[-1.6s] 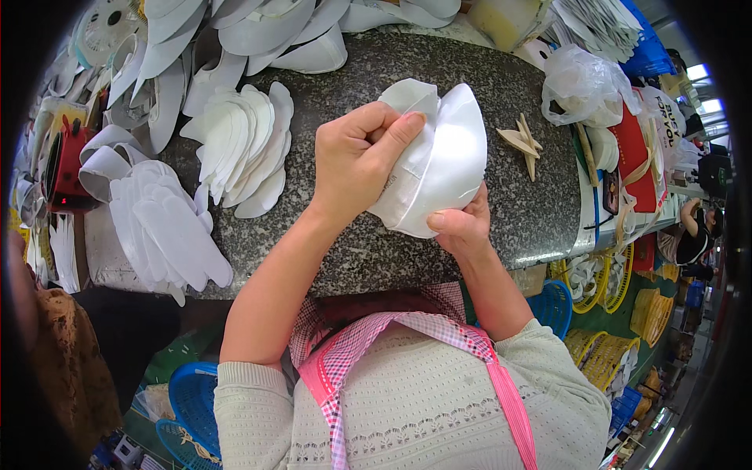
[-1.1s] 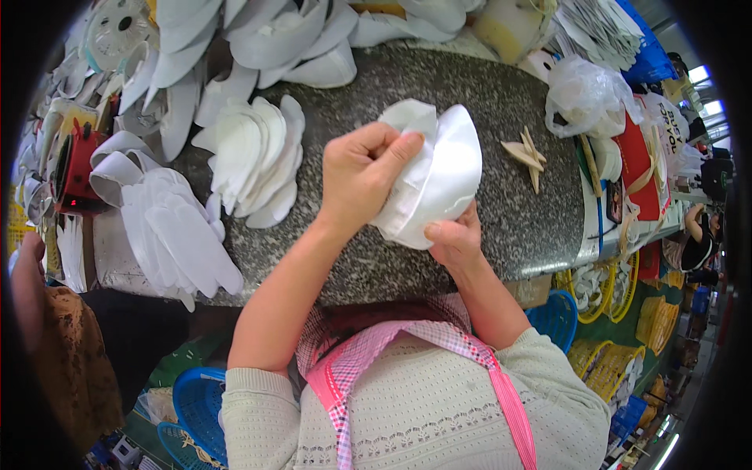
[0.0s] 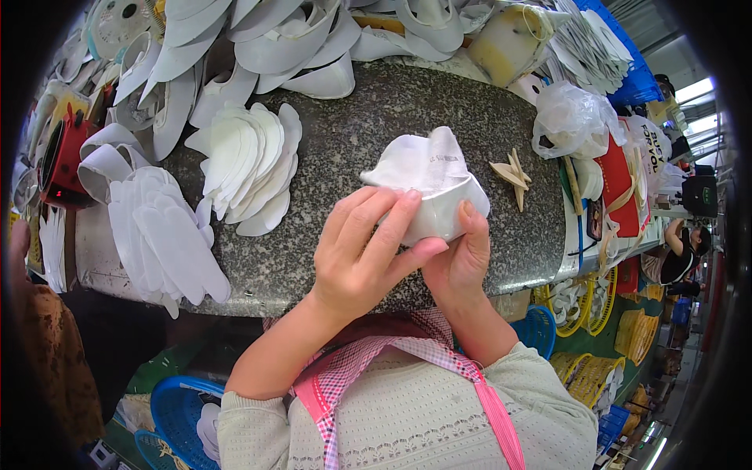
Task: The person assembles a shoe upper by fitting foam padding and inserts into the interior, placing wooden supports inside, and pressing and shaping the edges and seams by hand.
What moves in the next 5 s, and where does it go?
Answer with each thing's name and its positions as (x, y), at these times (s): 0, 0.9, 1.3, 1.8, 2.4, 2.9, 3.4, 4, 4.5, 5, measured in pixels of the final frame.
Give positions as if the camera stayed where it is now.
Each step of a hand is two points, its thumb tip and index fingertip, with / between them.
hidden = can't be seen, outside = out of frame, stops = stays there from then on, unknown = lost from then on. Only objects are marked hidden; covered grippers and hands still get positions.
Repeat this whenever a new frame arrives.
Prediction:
white shoe upper with rhinestone bow: (430, 183) (430, 179) (421, 179) (422, 176) (418, 180) (412, 186) (412, 190) (420, 188) stops
left hand: (432, 239)/(411, 198) (405, 227)/(401, 193) (385, 180)/(374, 187) (425, 237)/(409, 206) (409, 240)/(398, 226) (396, 203)/(388, 202) (391, 223)/(389, 212) (392, 219)/(389, 212) (395, 214)/(380, 211) (401, 229)/(396, 219)
right hand: (466, 205)/(441, 171) (450, 208)/(436, 163) (442, 210)/(430, 168) (448, 206)/(434, 174) (443, 209)/(425, 174) (421, 216)/(414, 177) (421, 227)/(412, 187) (446, 216)/(420, 170) stops

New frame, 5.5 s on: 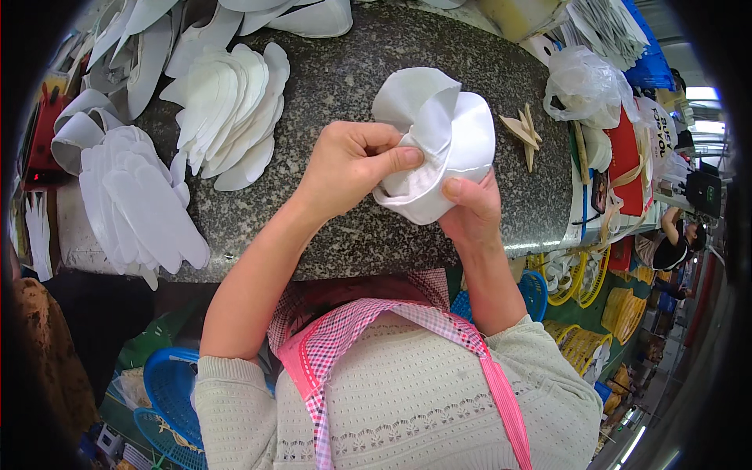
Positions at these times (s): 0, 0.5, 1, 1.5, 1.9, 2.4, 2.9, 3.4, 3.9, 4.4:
white shoe upper with rhinestone bow: (435, 141) (448, 139) (440, 139) (430, 144) (427, 150) (441, 160) (432, 149) (443, 145) (431, 137) (426, 142)
left hand: (411, 154)/(405, 156) (419, 196)/(406, 171) (394, 200)/(391, 181) (393, 165)/(380, 162) (394, 169)/(378, 150) (399, 210)/(389, 193) (388, 208)/(386, 176) (394, 203)/(392, 176) (381, 173)/(377, 168) (395, 179)/(385, 153)
right hand: (446, 183)/(436, 128) (441, 170)/(451, 140) (445, 178)/(430, 120) (426, 181)/(417, 127) (423, 186)/(414, 131) (421, 178)/(431, 149) (418, 181)/(424, 131) (431, 181)/(445, 151) (415, 189)/(418, 150) (420, 187)/(425, 135)

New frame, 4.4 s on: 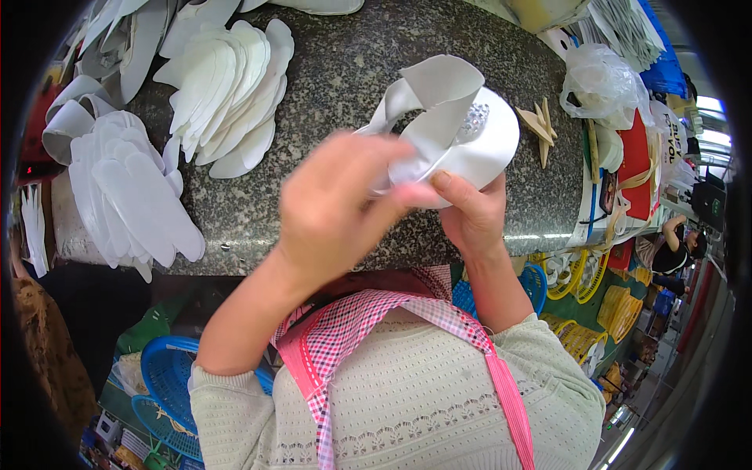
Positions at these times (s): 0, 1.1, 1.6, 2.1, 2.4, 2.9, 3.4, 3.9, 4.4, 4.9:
white shoe upper with rhinestone bow: (444, 132) (429, 135) (417, 138) (419, 137) (415, 137) (428, 155) (434, 161) (445, 162) (449, 146) (472, 139)
left hand: (408, 170)/(399, 142) (408, 192)/(408, 171) (365, 186)/(376, 173) (414, 200)/(407, 171) (384, 202)/(394, 176) (408, 205)/(404, 175) (390, 212)/(401, 187) (411, 208)/(406, 191) (425, 196)/(427, 153) (439, 174)/(438, 154)
right hand: (435, 181)/(441, 123) (452, 169)/(454, 128) (455, 144)/(440, 111) (462, 152)/(460, 123) (474, 159)/(439, 123) (449, 175)/(456, 169) (483, 168)/(453, 127) (492, 174)/(495, 150) (479, 168)/(479, 146) (484, 163)/(488, 148)

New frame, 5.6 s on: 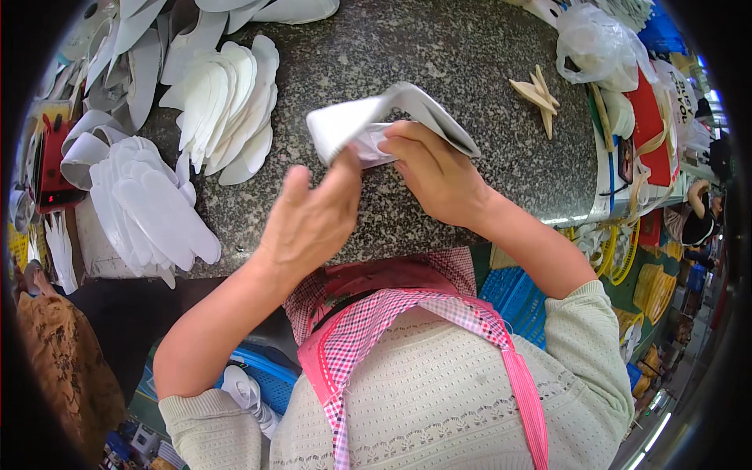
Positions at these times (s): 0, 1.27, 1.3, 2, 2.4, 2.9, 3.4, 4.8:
white shoe upper with rhinestone bow: (382, 120) (359, 113) (359, 113) (364, 129) (369, 128) (374, 136) (377, 142) (350, 152)
left hand: (329, 193)/(339, 161) (341, 172)/(343, 153) (341, 171)/(343, 153) (353, 186)/(359, 170) (354, 185)/(360, 175) (353, 192)/(355, 181) (347, 202)/(351, 179) (309, 221)/(311, 189)
right hand: (398, 169)/(380, 144) (381, 163)/(374, 144) (380, 164)/(374, 144) (393, 175)/(373, 146) (403, 175)/(380, 141) (401, 194)/(384, 148) (422, 207)/(393, 178) (376, 195)/(349, 168)

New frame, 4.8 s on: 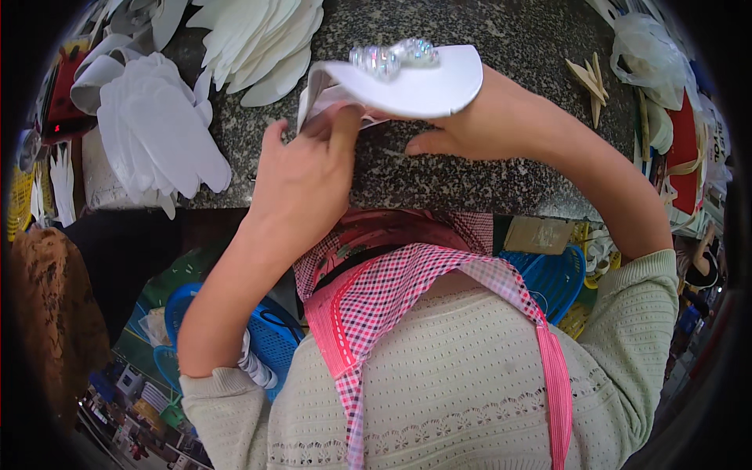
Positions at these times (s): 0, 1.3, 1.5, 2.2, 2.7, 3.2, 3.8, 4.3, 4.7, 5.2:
white shoe upper with rhinestone bow: (394, 88) (367, 187) (356, 188) (363, 46) (381, 77) (361, 55) (366, 22) (371, 76) (365, 71) (322, 63)
left hand: (335, 155)/(344, 120) (332, 201)/(332, 146) (328, 202)/(326, 153) (355, 107)/(367, 77) (384, 106)/(392, 83) (374, 86)/(380, 64) (371, 72)/(369, 59) (356, 102)/(377, 72) (364, 147)/(381, 127) (318, 140)/(320, 111)
right hand: (414, 139)/(389, 105) (354, 185)/(340, 142) (362, 180)/(334, 142) (440, 100)/(431, 78) (427, 122)/(423, 94) (402, 83)/(396, 59) (405, 68)/(406, 53) (424, 100)/(404, 76) (384, 97)/(376, 75) (384, 112)/(378, 92)

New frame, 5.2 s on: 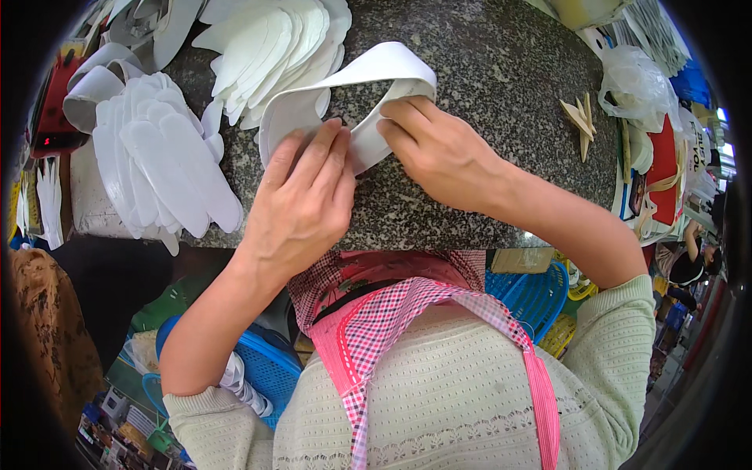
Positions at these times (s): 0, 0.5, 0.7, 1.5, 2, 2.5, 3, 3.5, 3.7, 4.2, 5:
white shoe upper with rhinestone bow: (341, 103) (335, 105) (329, 105) (328, 91) (326, 88) (335, 104) (337, 105) (347, 119) (355, 123) (372, 131) (374, 143)
left hand: (335, 182)/(339, 154) (329, 180)/(333, 161) (340, 183)/(339, 156) (360, 152)/(353, 145) (357, 139)/(353, 136) (366, 170)/(359, 135) (345, 132)/(345, 130) (374, 184)/(379, 166) (377, 190)/(378, 176) (375, 205)/(377, 177) (348, 226)/(366, 200)
right hand: (399, 157)/(394, 136) (382, 151)/(383, 145) (392, 150)/(394, 143) (382, 146)/(385, 136) (390, 157)/(392, 148) (404, 162)/(402, 153) (400, 169)/(388, 153) (409, 164)/(394, 145) (420, 167)/(406, 148) (442, 180)/(413, 151) (414, 253)/(393, 173)

